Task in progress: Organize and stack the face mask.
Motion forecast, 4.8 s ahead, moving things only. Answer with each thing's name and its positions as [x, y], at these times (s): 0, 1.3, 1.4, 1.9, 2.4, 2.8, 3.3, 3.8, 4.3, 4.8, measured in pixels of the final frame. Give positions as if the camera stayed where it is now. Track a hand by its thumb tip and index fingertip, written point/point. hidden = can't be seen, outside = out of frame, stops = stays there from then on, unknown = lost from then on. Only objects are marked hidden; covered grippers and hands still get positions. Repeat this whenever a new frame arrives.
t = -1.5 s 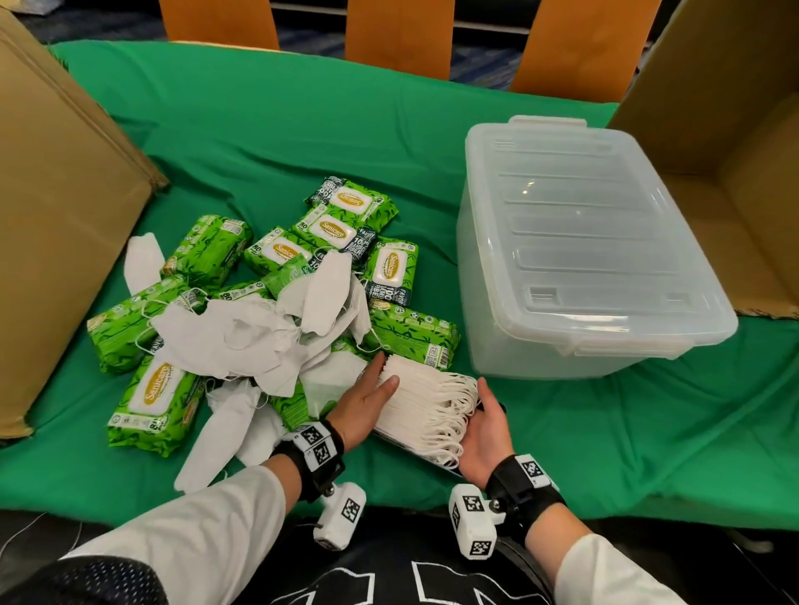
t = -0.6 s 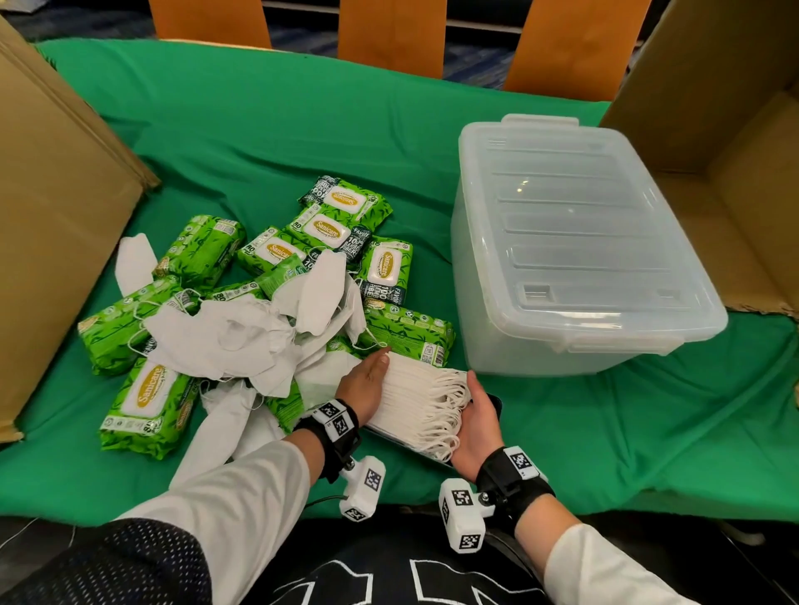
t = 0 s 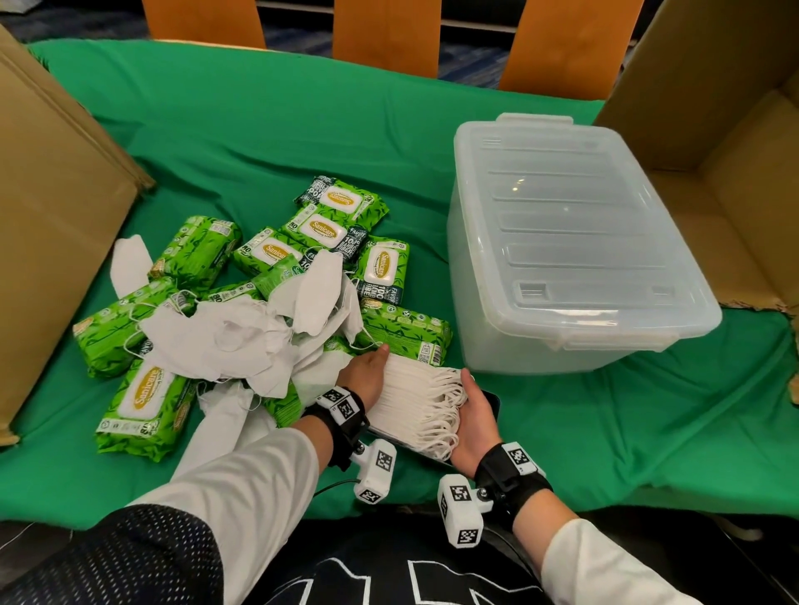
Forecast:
white face mask: [178, 341] [211, 330] [214, 323] [149, 284] [125, 263] [126, 312] [179, 335] [179, 309] [160, 307] [160, 307]
white face mask: hidden hidden hidden hidden hidden hidden [294, 296] [339, 306] [297, 299] [288, 308]
white face mask: hidden hidden hidden hidden [99, 261] [118, 227] stops
white face mask: [212, 430] [212, 430] [212, 430] [212, 430] [212, 430] [212, 430] [212, 430] [212, 430] [203, 432] [219, 353]
left hand: [385, 344]/[382, 357] [220, 376]/[231, 333] [223, 353]/[229, 339] [167, 276]/[166, 263] [136, 230]/[128, 223] [133, 295]/[127, 283] [203, 327]/[199, 314] [196, 293]/[190, 279] [231, 396]/[245, 360] [223, 315]/[217, 311]
right hand: [459, 369]/[418, 377] [279, 341]/[278, 346] [283, 336]/[283, 336] [353, 279]/[360, 267] [270, 291]/[271, 287] [225, 290]/[236, 293] [283, 267]/[300, 261] [335, 264]/[370, 258] [317, 253]/[319, 255] [288, 341]/[308, 316]

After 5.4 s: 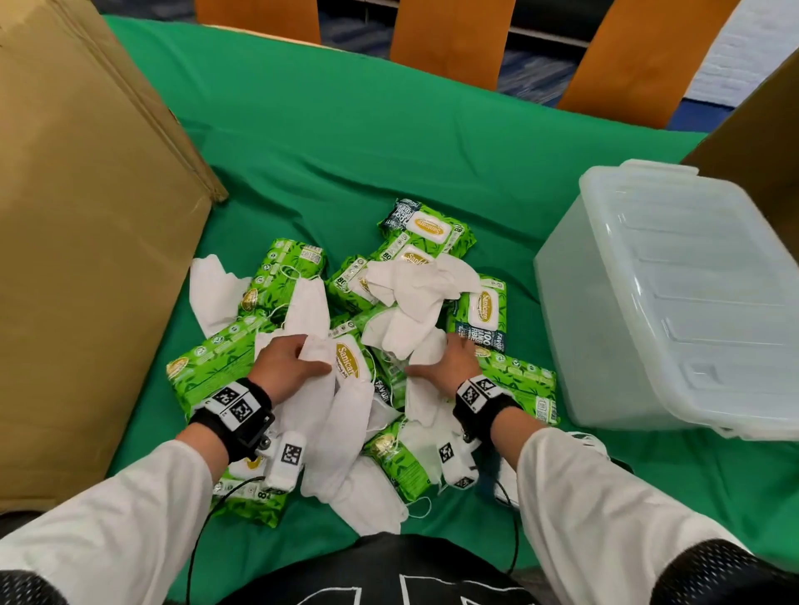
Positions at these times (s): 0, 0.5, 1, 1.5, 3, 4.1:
white face mask: [308, 384] [309, 352] [318, 366] [307, 331] [414, 358] [368, 407]
white face mask: [424, 374] [418, 352] [402, 343] [415, 342] [453, 402] [372, 407]
left hand: [332, 367]/[328, 352] [301, 309]/[304, 301] [300, 331]/[302, 321] [281, 335]/[276, 321] [369, 327]/[385, 328] [358, 391]/[345, 397]
right hand: [404, 372]/[445, 342] [451, 356]/[445, 345] [412, 345]/[417, 350] [424, 340]/[424, 338] [439, 381]/[430, 373] [475, 354]/[484, 373]

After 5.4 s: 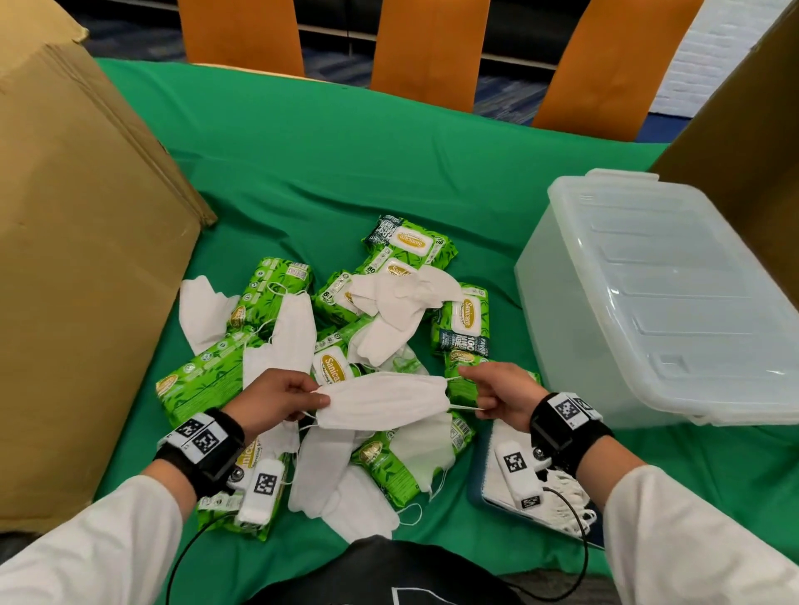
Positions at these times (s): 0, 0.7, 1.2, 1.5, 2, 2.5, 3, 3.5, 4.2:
white face mask: [381, 400] [385, 408] [385, 428] stops
white face mask: [381, 403] [385, 411] [385, 431] [378, 430] hidden hidden hidden hidden hidden
white face mask: [293, 333] [293, 333] [293, 333] [293, 333] [280, 317] [301, 327] [311, 279] [342, 332] [377, 390]
white face mask: [391, 331] [391, 331] [391, 331] [391, 331] [406, 320] [463, 348] [444, 338] [410, 353] [391, 407]
left hand: [328, 402]/[317, 405] [307, 377]/[298, 384] [297, 408]/[296, 419] [269, 358]/[262, 355] [304, 336]/[277, 302] [322, 360]/[299, 316] [324, 299]/[324, 294] [354, 342]/[353, 333] [375, 371]/[387, 370]
right hand: [459, 372]/[480, 374] [459, 382]/[475, 388] [445, 396]/[453, 400] [407, 342]/[409, 347] [419, 321]/[422, 316] [445, 312]/[443, 340] [454, 339]/[435, 339] [405, 351]/[400, 346] [391, 384]/[385, 383]

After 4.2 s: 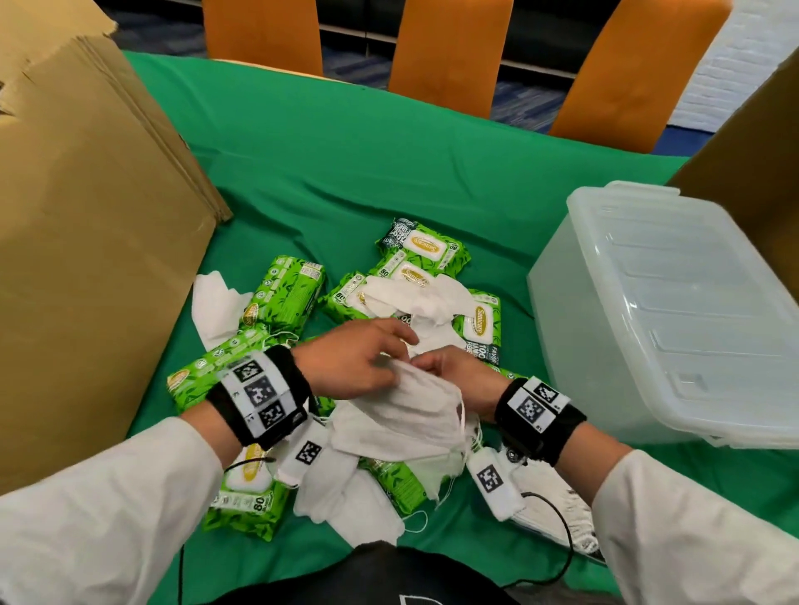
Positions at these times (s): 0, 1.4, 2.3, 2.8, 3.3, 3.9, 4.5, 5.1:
white face mask: [406, 402] [354, 411] [404, 388] [396, 425] [397, 407] [394, 432] stops
white face mask: [406, 414] [357, 415] [403, 392] [395, 429] [397, 410] [394, 434] stops
left hand: [391, 377]/[402, 376] [356, 399]/[357, 396] [299, 344]/[280, 368] [309, 407]/[311, 408] [304, 406]/[315, 397] [305, 433]/[316, 425] [297, 433]/[305, 432] [312, 426]/[313, 421]
right hand: [405, 390]/[400, 388] [424, 375]/[440, 381] [495, 391]/[512, 392] [485, 415]/[488, 414] [509, 402]/[480, 407] [482, 436]/[464, 437] [478, 429]/[465, 433] [477, 420]/[471, 420]

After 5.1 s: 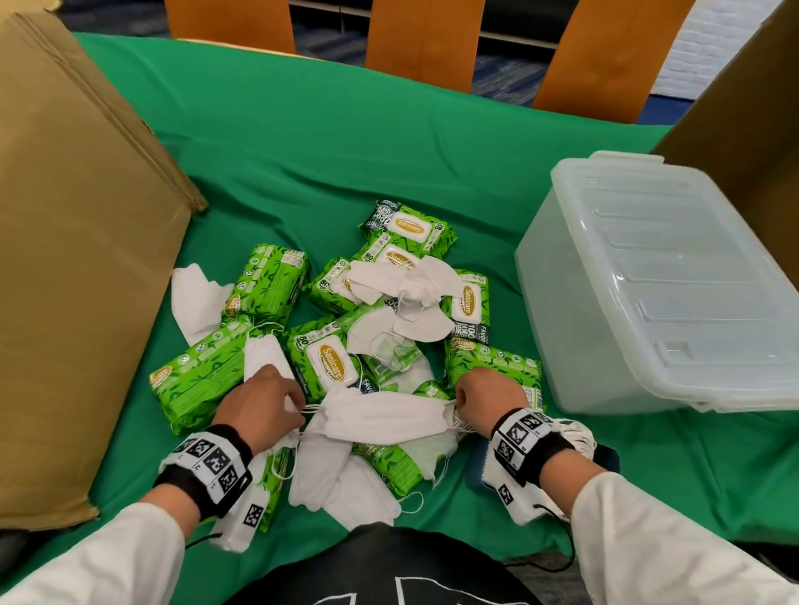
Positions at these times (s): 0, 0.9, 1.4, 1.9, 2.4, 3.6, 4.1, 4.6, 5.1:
white face mask: [267, 365] [267, 365] [267, 365] [267, 361] [249, 242] [340, 249] [362, 310] [366, 322] [348, 338]
white face mask: [383, 278] [383, 278] [383, 278] [384, 275] [390, 285] [413, 309] [388, 329] [389, 345] [365, 354]
left hand: [302, 416]/[302, 410] [352, 448]/[361, 405] [306, 359]/[298, 353] [274, 378]/[244, 387] [288, 307]/[285, 294] [371, 302]/[369, 286] [371, 326]/[376, 302] [365, 301]/[365, 292] [307, 337]/[302, 329]
right hand: [468, 400]/[462, 400] [415, 447]/[407, 396] [426, 352]/[431, 345] [412, 288]/[413, 281] [404, 305]/[407, 281] [404, 297]/[398, 296] [399, 301]/[396, 298] [391, 343]/[379, 335] [433, 371]/[435, 368]

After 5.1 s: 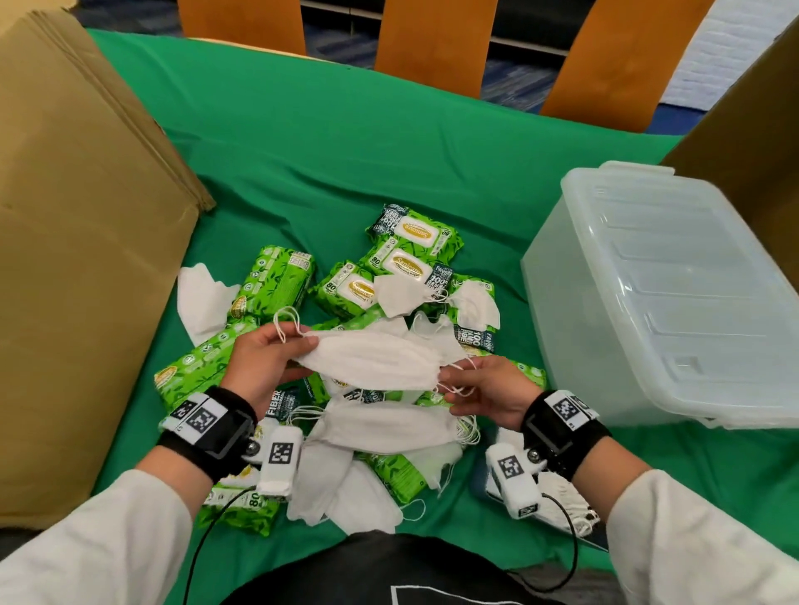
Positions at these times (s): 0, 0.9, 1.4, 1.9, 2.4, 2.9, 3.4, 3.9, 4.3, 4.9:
white face mask: [387, 427] [387, 427] [387, 427] [387, 427] [386, 431] [383, 429] [377, 400] [374, 394] [375, 392] [371, 401]
white face mask: [372, 359] [385, 386] [385, 419] [387, 426] [386, 424] [383, 424] [377, 396] [374, 390] [376, 390] [371, 399]
white face mask: [372, 362] [384, 388] [385, 421] [387, 428] [386, 427] [383, 427] [377, 398] [374, 392] [376, 392] [371, 401]
white face mask: [317, 480] [317, 480] [317, 480] [317, 480] [317, 480] [317, 480] [317, 480] [317, 480] [317, 480] [278, 495]
left hand: [314, 342]/[309, 334] [266, 346]/[264, 347] [293, 416]/[297, 403] [298, 422]/[303, 412] [291, 424]/[300, 420] [312, 416]/[307, 399] [287, 380]/[292, 381] [285, 364]/[286, 367] [292, 375]/[279, 365] [292, 463]/[279, 465]
right hand: [439, 380]/[441, 377] [500, 386]/[497, 375] [481, 421]/[469, 425] [475, 431]/[465, 433] [471, 428]/[463, 427] [457, 416]/[454, 406] [463, 402]/[470, 403] [472, 405]/[470, 403] [458, 402]/[468, 395] [357, 474]/[357, 476]

